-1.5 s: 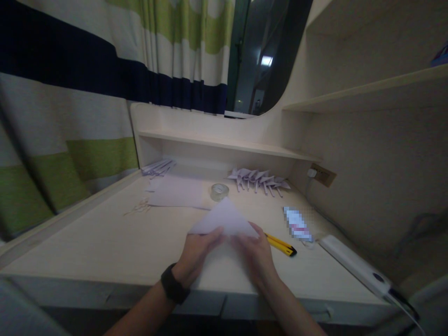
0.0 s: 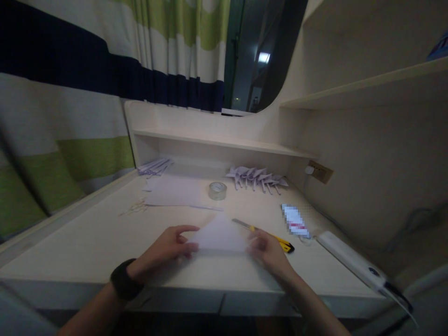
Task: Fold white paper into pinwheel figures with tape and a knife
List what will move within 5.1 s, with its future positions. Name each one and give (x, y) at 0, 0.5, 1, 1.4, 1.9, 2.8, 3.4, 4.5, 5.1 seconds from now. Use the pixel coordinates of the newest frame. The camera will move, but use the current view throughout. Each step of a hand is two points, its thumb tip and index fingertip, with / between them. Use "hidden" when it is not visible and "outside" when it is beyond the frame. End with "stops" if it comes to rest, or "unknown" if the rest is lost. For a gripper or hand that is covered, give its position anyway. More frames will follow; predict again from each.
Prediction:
white folded paper square: (221, 235) (228, 238) (219, 243) (220, 242) (220, 244) (236, 252) (235, 253) (233, 250) (231, 249)
yellow utility knife: (270, 236) (267, 233) (261, 241) (263, 248) (263, 251) (262, 252) stops
left hand: (199, 244)/(199, 230) (223, 247)/(224, 215) (218, 227)/(220, 211) (215, 225)/(217, 212) (213, 226)/(216, 215) (234, 250)/(238, 236) (232, 249)/(235, 234) (229, 250)/(232, 233) (225, 252)/(226, 234)
right hand: (248, 249)/(249, 241) (265, 235)/(264, 226) (263, 244)/(255, 237) (265, 251)/(257, 244) (265, 256)/(257, 249) (261, 256)/(255, 250) (257, 257)/(250, 250) (249, 265)/(241, 258) (250, 264)/(241, 254)

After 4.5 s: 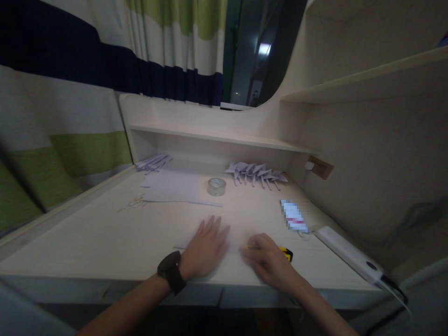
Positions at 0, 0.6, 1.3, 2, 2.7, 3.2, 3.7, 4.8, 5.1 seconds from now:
white folded paper square: (232, 245) (230, 244) (229, 243) (229, 244) (221, 236) (204, 207) (208, 216) (219, 235) (222, 237)
yellow utility knife: (262, 250) (262, 250) (259, 248) (262, 247) (267, 249) (264, 241) (255, 238) (250, 239) (249, 239)
left hand: (228, 244)/(231, 228) (224, 247)/(225, 229) (223, 246)/(225, 229) (223, 246)/(225, 229) (205, 242)/(205, 248) (199, 205)/(201, 214) (204, 215)/(207, 220) (219, 236)/(217, 223) (222, 241)/(224, 225)
right hand: (248, 259)/(240, 253) (249, 259)/(240, 248) (247, 250)/(243, 250) (252, 254)/(251, 259) (259, 257)/(256, 255) (258, 244)/(250, 236) (246, 236)/(240, 231) (239, 241)/(236, 238) (240, 242)/(236, 239)

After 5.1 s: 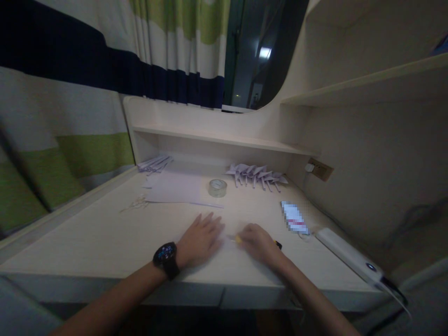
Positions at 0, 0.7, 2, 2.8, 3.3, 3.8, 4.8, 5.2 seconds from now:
yellow utility knife: (250, 241) (249, 245) (250, 247) (248, 246) (246, 242) (252, 243) (265, 224) (258, 222)
right hand: (240, 243)/(237, 240) (242, 247)/(237, 246) (241, 247)/(236, 247) (239, 246)/(234, 245) (237, 244)/(233, 244) (245, 250)/(241, 250) (259, 223)/(262, 227) (252, 224)/(247, 220)

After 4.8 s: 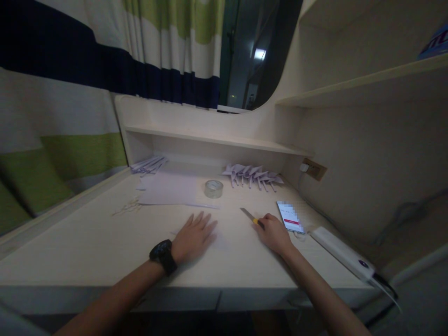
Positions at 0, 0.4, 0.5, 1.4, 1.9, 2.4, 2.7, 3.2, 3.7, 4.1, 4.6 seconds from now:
white folded paper square: (216, 240) (212, 235) (213, 234) (209, 226) (206, 233) (206, 232) (203, 232) (200, 226) (203, 227) (209, 217) (211, 215)
yellow utility knife: (261, 224) (254, 223) (252, 221) (258, 221) (243, 231) (243, 231) (243, 231) (243, 230) (244, 230) (262, 224) (264, 221)
left hand: (215, 236)/(217, 222) (225, 222)/(223, 217) (227, 228)/(225, 229) (209, 222)/(208, 219) (196, 228)/(186, 226) (203, 223)/(195, 224) (204, 218)/(196, 217) (194, 206)/(198, 215) (212, 239)/(209, 238) (210, 225)/(210, 223) (210, 222)/(211, 229)
right hand: (256, 224)/(259, 227) (248, 225)/(244, 221) (246, 224)/(240, 219) (243, 221)/(240, 221) (231, 235)/(226, 236) (230, 237)/(224, 238) (229, 237)/(224, 239) (230, 237)/(225, 238) (231, 235)/(225, 237) (247, 227)/(245, 223) (244, 223)/(245, 221)

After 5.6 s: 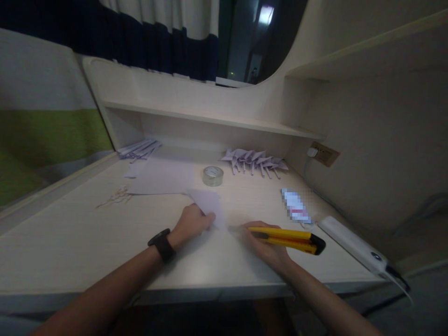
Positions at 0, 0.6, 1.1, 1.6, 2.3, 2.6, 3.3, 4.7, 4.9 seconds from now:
yellow utility knife: (277, 236) (279, 241) (278, 243) (280, 244) (278, 247) (278, 249) (277, 254) (277, 259) (276, 259)
left hand: (211, 215)/(209, 226) (217, 218)/(211, 229) (221, 220)/(211, 231) (220, 222)/(212, 229) (219, 222)/(212, 229) (221, 222)/(210, 233) (221, 223)/(218, 227) stops

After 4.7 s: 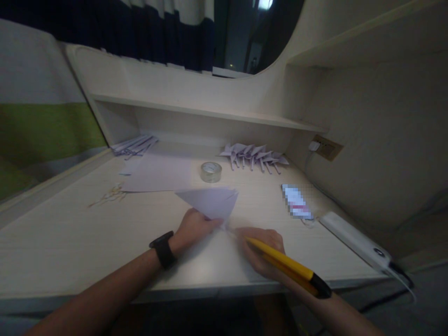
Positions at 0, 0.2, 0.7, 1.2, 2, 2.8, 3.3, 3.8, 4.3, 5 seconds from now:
white folded paper square: (214, 203) (213, 203) (212, 199) (210, 196) (209, 194) (213, 239) stops
yellow utility knife: (277, 258) (276, 258) (277, 255) (277, 254) (281, 249) (261, 233) (266, 230) (280, 241) (291, 257) (288, 261)
left hand: (220, 220)/(217, 223) (220, 220)/(217, 223) (220, 220)/(214, 227) (221, 222)/(208, 233) (220, 220)/(212, 229) (205, 251)/(191, 255) (222, 225)/(216, 223) (219, 229)/(218, 221) (218, 233)/(218, 221) (219, 233)/(218, 221)
right hand: (245, 241)/(237, 235) (245, 242)/(237, 236) (245, 240)/(237, 235) (243, 239)/(236, 233) (245, 236)/(240, 230) (246, 250)/(242, 242) (246, 244)/(244, 238) (249, 246)/(247, 241) (251, 250)/(246, 245) (247, 251)/(241, 249)

